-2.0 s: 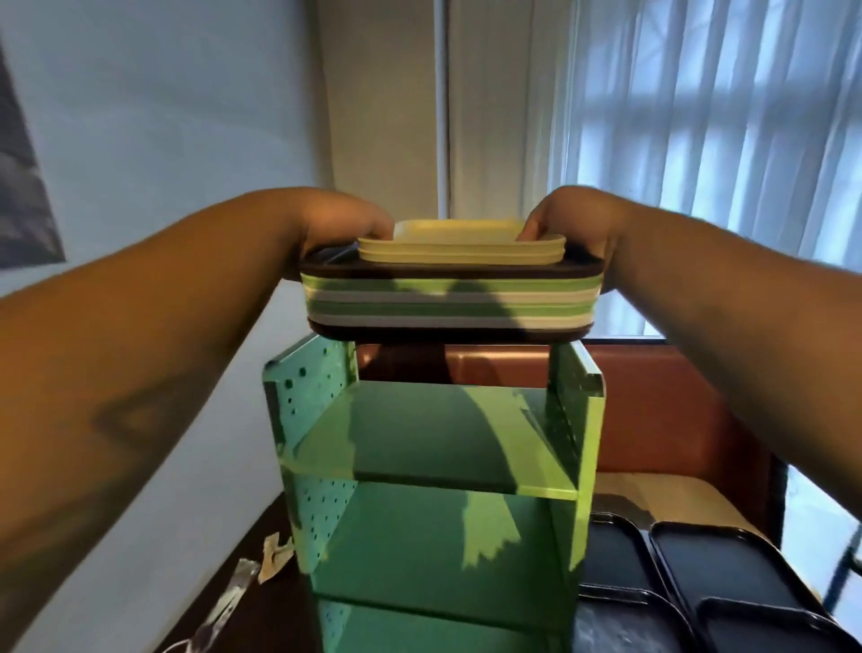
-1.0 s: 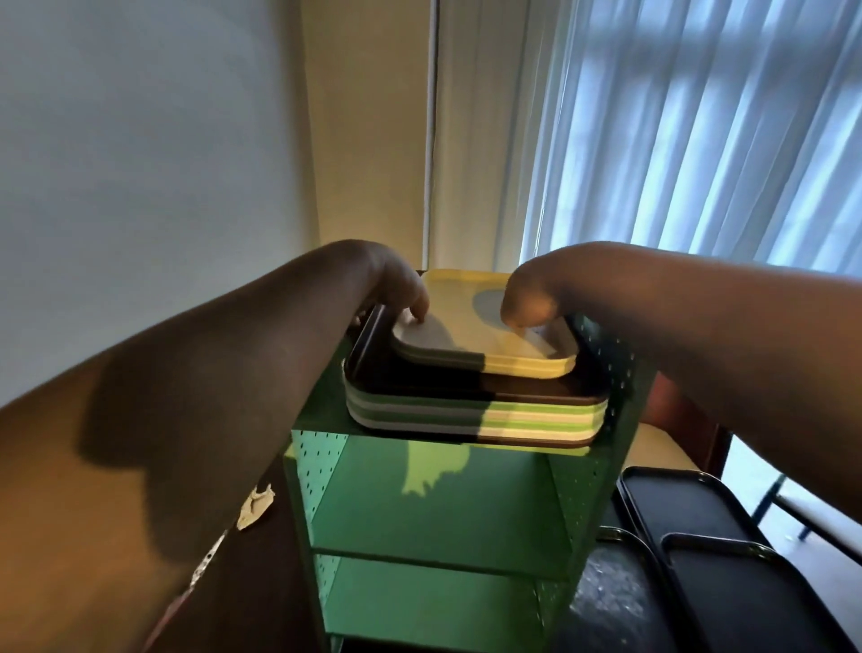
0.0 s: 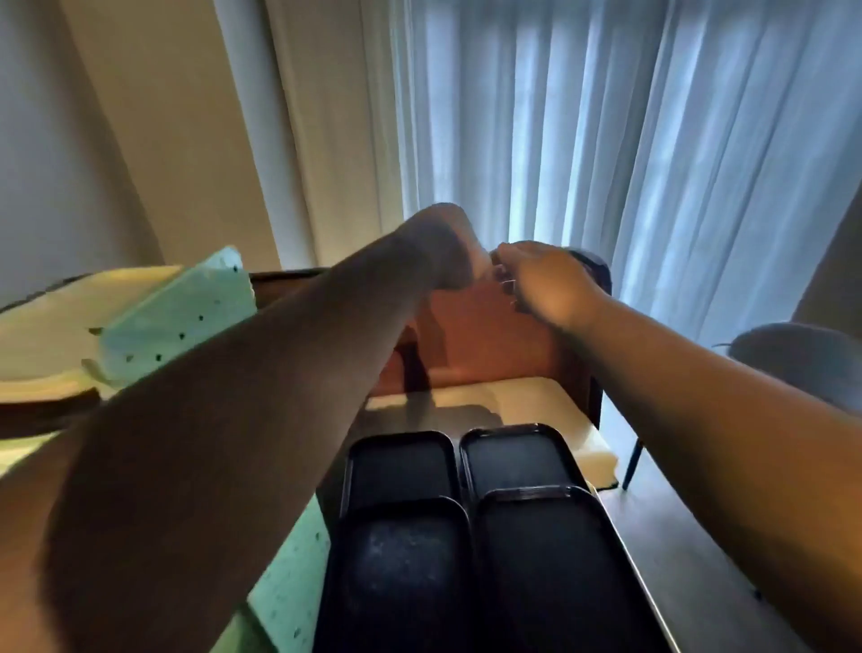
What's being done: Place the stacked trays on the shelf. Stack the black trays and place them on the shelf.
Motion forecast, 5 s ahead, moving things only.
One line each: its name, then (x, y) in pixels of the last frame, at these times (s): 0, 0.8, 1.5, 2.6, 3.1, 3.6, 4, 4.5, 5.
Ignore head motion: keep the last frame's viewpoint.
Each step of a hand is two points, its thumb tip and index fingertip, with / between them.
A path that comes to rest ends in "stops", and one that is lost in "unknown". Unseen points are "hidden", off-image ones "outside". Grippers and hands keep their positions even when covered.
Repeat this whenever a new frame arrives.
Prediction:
black tray: (559, 576) (566, 593) (529, 479) (548, 496) (451, 553) (417, 629) (419, 628) (431, 589) (459, 537)
left hand: (479, 266)/(468, 264) (504, 607)/(481, 591) (487, 520)/(460, 499) (500, 527)/(470, 500) (381, 584)/(384, 602) outside outside outside/(316, 644) (389, 551)/(371, 548)
right hand: (498, 248)/(489, 265) (637, 593)/(644, 608) (590, 481)/(587, 493) (602, 483)/(602, 490) (510, 527)/(500, 531) (475, 603)/(465, 599) (480, 612)/(466, 594) (496, 582)/(488, 560) (505, 532)/(501, 529)

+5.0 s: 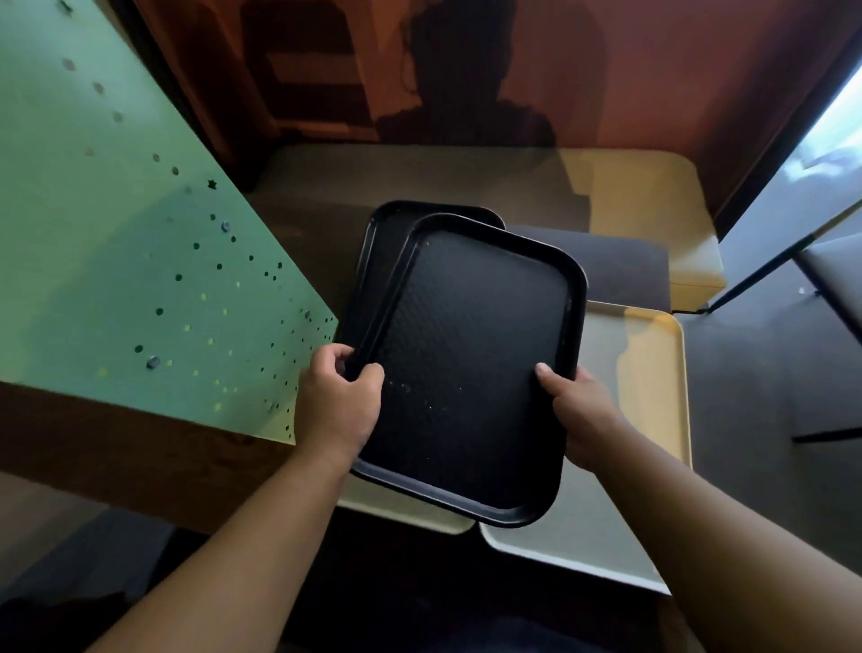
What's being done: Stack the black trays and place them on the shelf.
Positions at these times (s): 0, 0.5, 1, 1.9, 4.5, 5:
black tray: (469, 366) (527, 330) (520, 333) (484, 329) hidden hidden
black tray: (391, 256) (404, 285) (400, 294) hidden hidden hidden
left hand: (377, 362)/(359, 350) (381, 385)/(338, 373) (367, 383)/(342, 357) (318, 291)/(388, 317) unknown
right hand: (537, 366)/(533, 360) (598, 340)/(599, 330) (592, 340)/(589, 335) (616, 330)/(598, 334) unknown

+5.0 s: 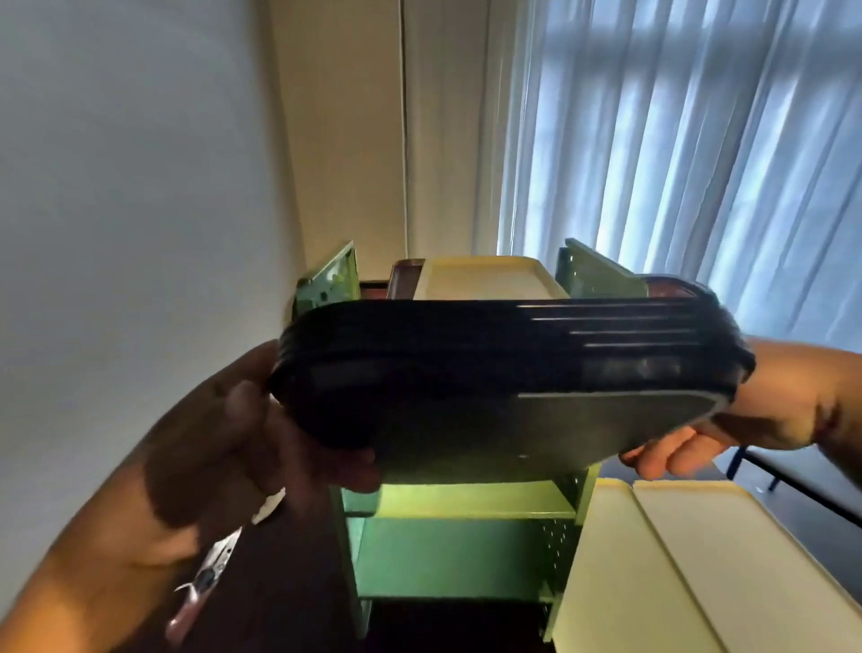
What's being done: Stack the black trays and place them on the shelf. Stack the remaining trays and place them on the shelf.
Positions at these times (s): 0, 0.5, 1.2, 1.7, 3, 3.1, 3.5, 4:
black tray: hidden (481, 486) (470, 455) (469, 447) stops
cream tray: (748, 572) (748, 572) (748, 572) (748, 572) (770, 559) (777, 551) (669, 545) (625, 567)

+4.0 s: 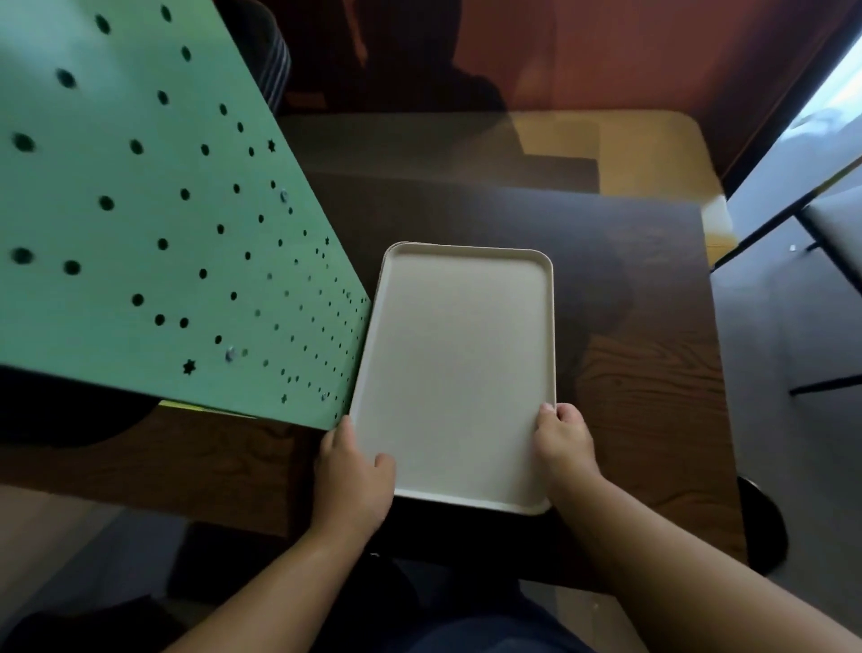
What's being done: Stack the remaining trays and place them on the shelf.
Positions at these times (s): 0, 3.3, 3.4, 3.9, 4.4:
cream tray: (461, 374) outside outside (105, 427) (143, 392)
right hand: (549, 404)/(535, 416) outside (77, 485)/(80, 462) (248, 483)/(245, 482) (265, 432)/(274, 452)

